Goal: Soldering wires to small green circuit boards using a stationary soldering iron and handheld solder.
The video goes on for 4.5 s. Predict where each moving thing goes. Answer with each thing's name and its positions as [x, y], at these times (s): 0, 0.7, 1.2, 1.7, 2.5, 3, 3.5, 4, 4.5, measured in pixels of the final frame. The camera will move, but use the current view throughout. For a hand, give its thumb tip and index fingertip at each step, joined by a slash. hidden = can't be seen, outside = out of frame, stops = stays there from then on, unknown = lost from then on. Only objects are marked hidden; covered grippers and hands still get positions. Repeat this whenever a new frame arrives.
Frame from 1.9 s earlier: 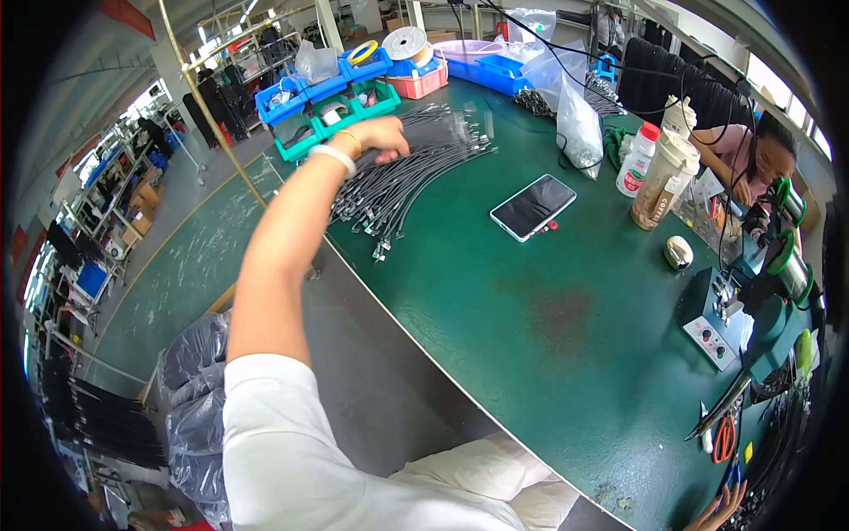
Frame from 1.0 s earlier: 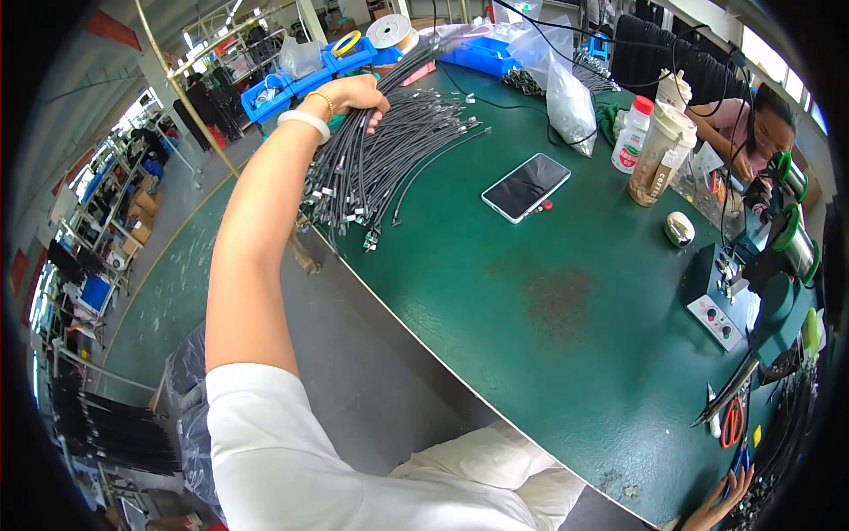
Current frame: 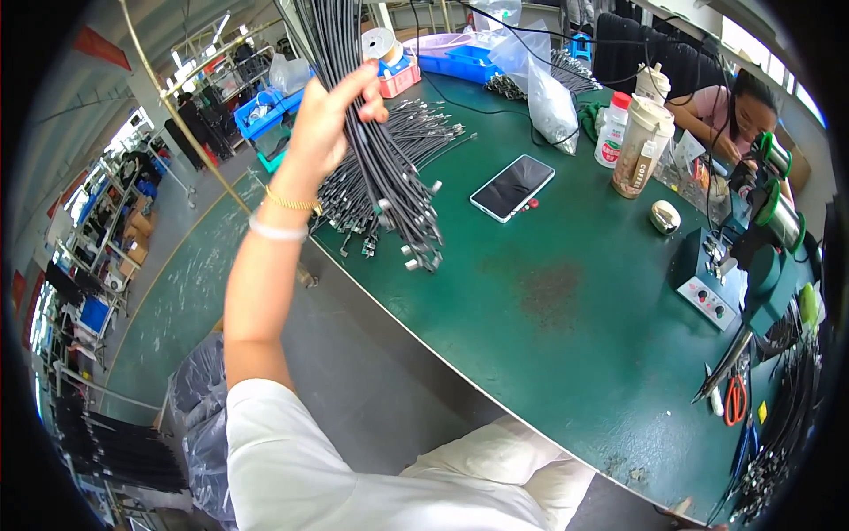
large bundle of black cables: [361, 119] outside [330, 395] [484, 492] [397, 521] outside outside outside outside
right hand: outside/[721, 528] [405, 492]/[438, 454] [430, 505]/[486, 514] [309, 510]/[334, 493] [366, 473]/[381, 445] [377, 495]/[397, 439] [380, 520]/[373, 463] [416, 528]/[407, 455] [436, 514]/[425, 447]

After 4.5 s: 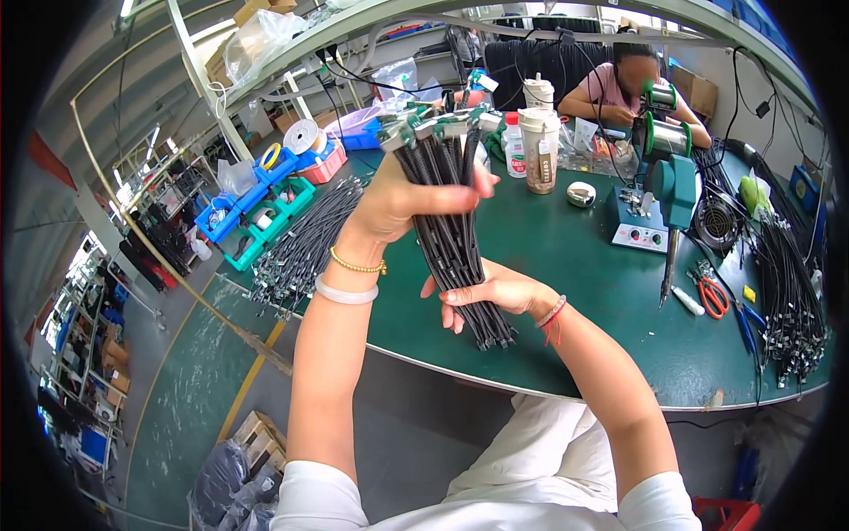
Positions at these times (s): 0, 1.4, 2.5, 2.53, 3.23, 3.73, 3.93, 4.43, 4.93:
large bundle of black cables: [451, 232] [459, 225] [543, 275] [550, 273] [596, 262] [602, 261] stops
white-handled snips: [686, 300] [686, 300] [686, 300] [686, 300] [697, 260] [694, 270] [700, 266] [701, 264] [699, 271]
left hand: [475, 199]/[486, 141] [441, 195]/[441, 141] [651, 286]/[645, 258] [655, 283]/[649, 255] [644, 244]/[640, 220] [643, 243]/[647, 233] [641, 242]/[641, 237] [644, 260]/[646, 254] [639, 259]/[644, 251]
right hand: [444, 301]/[430, 293] [456, 260]/[454, 259] [712, 314]/[713, 308] [714, 302]/[715, 296] [694, 237]/[695, 236] [682, 247]/[683, 236] [683, 245]/[684, 241] [687, 245]/[686, 244] [681, 248]/[679, 250]

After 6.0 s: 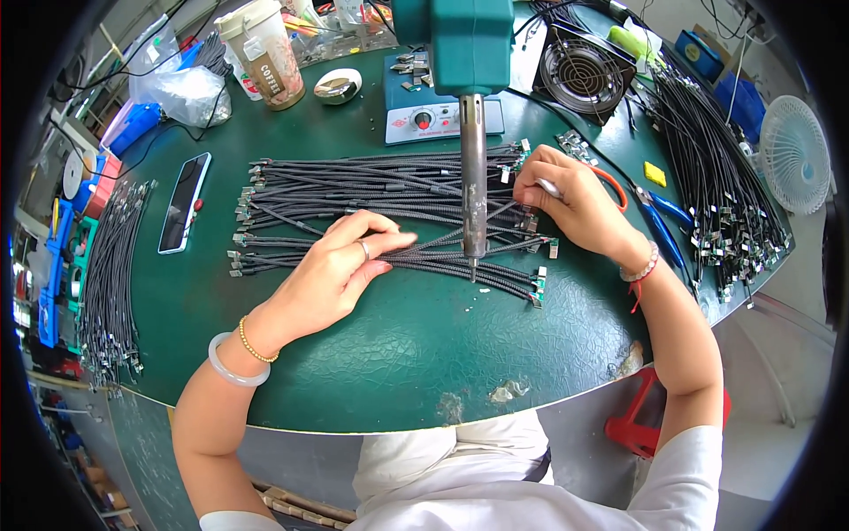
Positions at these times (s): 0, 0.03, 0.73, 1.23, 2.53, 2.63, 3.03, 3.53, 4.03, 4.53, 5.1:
white-handled snips: [549, 189] [555, 188] [561, 225] [563, 202] [563, 243] [567, 296] [500, 513] outside [470, 301] [506, 242] [489, 264]
small bunch of black cables: [398, 258] [399, 256] [407, 255] [402, 253] [371, 305] [359, 327] [357, 407] [332, 453] [333, 328] [418, 265] [397, 279]
left hand: [380, 269]/[410, 243] [381, 268]/[411, 243] [389, 260]/[411, 249] [383, 262]/[407, 247] [364, 330]/[382, 296] [353, 343]/[370, 317] [354, 414]/[367, 401] [400, 476]/[420, 456] [389, 344]/[399, 340] [440, 285]/[439, 273] [426, 300]/[420, 285]
right hand: [525, 197]/[529, 196] [530, 200]/[534, 200] [547, 237]/[541, 223] [537, 232]/[544, 220] [539, 265]/[525, 258] [541, 300]/[526, 274] [472, 486]/[500, 434] [451, 509]/[489, 448] [438, 320]/[437, 322] [471, 264]/[472, 278] [459, 283]/[456, 288]

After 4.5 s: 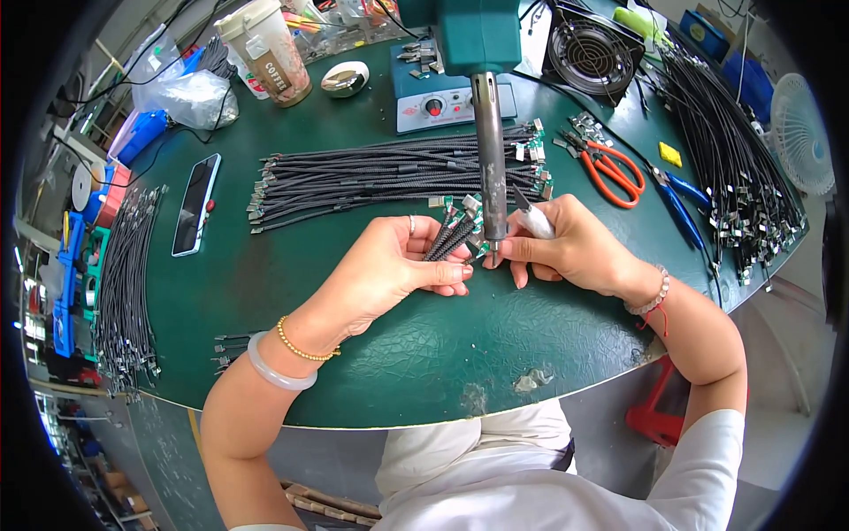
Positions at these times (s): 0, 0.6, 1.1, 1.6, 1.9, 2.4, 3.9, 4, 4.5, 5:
white-handled snips: [533, 219] [519, 240] [501, 252] [503, 256] [504, 258] [501, 254] [504, 255] [506, 249] [504, 253] [486, 266]
small bunch of black cables: [440, 248] [419, 263] [402, 265] [405, 267] [412, 269] [414, 281] [415, 279] [411, 281] [407, 287] [385, 285]
left hand: [464, 268]/[462, 256] [450, 284]/[443, 269] [432, 278]/[418, 270] [433, 281]/[420, 273] [433, 282]/[432, 272] [434, 297]/[439, 281] [430, 294]/[433, 283] [427, 297]/[430, 286] [426, 309]/[423, 299] [405, 296]/[408, 294]
right hand: [497, 245]/[497, 260] [484, 265]/[481, 272] [469, 286]/[463, 280] [470, 289]/[465, 284] [471, 293]/[465, 285] [467, 284]/[469, 286] [465, 288]/[472, 291] [465, 275]/[470, 269] [467, 273]/[473, 279] [452, 291]/[455, 294]

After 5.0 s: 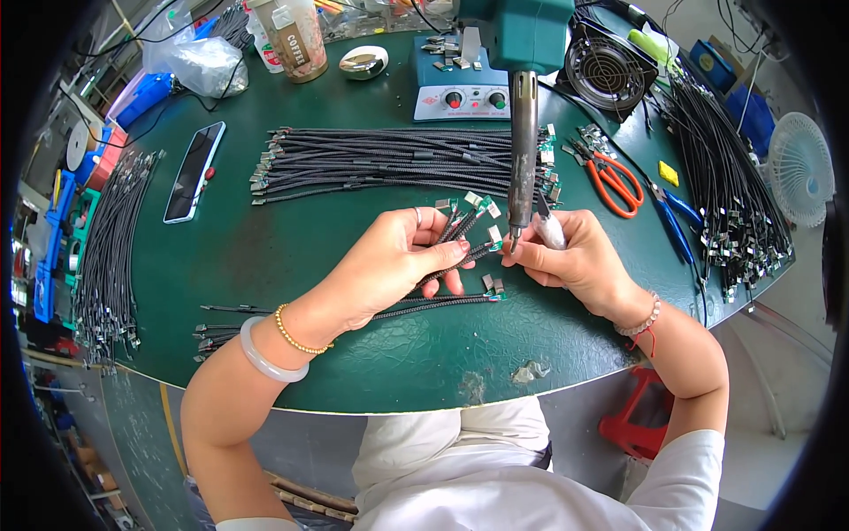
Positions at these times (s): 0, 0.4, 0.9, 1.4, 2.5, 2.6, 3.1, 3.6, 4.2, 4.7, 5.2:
white-handled snips: [548, 227] [543, 233] [568, 220] [554, 230] [547, 231] [545, 231] [540, 233] [528, 230] [529, 232] stops
right hand: [514, 249]/[515, 253] [502, 256]/[501, 259] [533, 225]/[525, 243] [515, 253]/[513, 252] [509, 256]/[505, 252] [508, 257]/[504, 253] [502, 258]/[497, 253] [491, 257]/[487, 250] [493, 257]/[489, 253] stops

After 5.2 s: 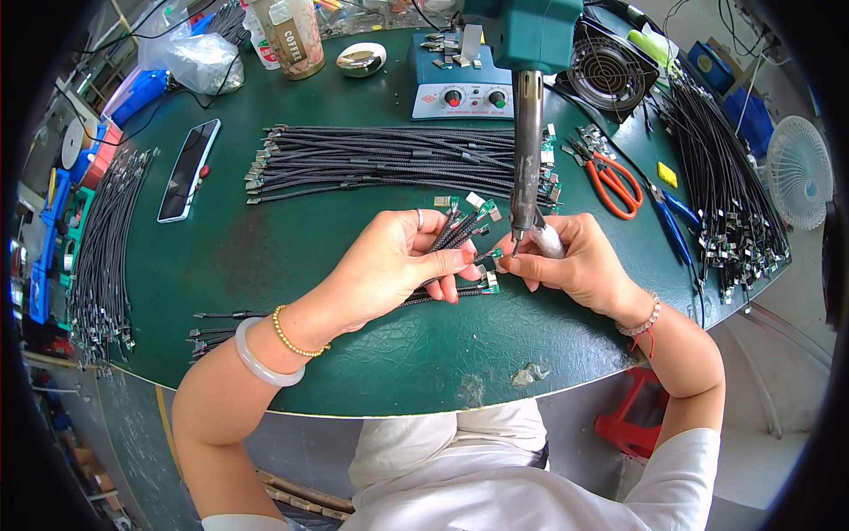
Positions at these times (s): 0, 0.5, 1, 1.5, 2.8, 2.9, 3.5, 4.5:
white-handled snips: [547, 239] [550, 229] [554, 220] [545, 240] [548, 247] [548, 247] [554, 235] [555, 233]
small bunch of black cables: [448, 238] [448, 239] [449, 241] [454, 241] [452, 245] [452, 246] [463, 249] [464, 238]

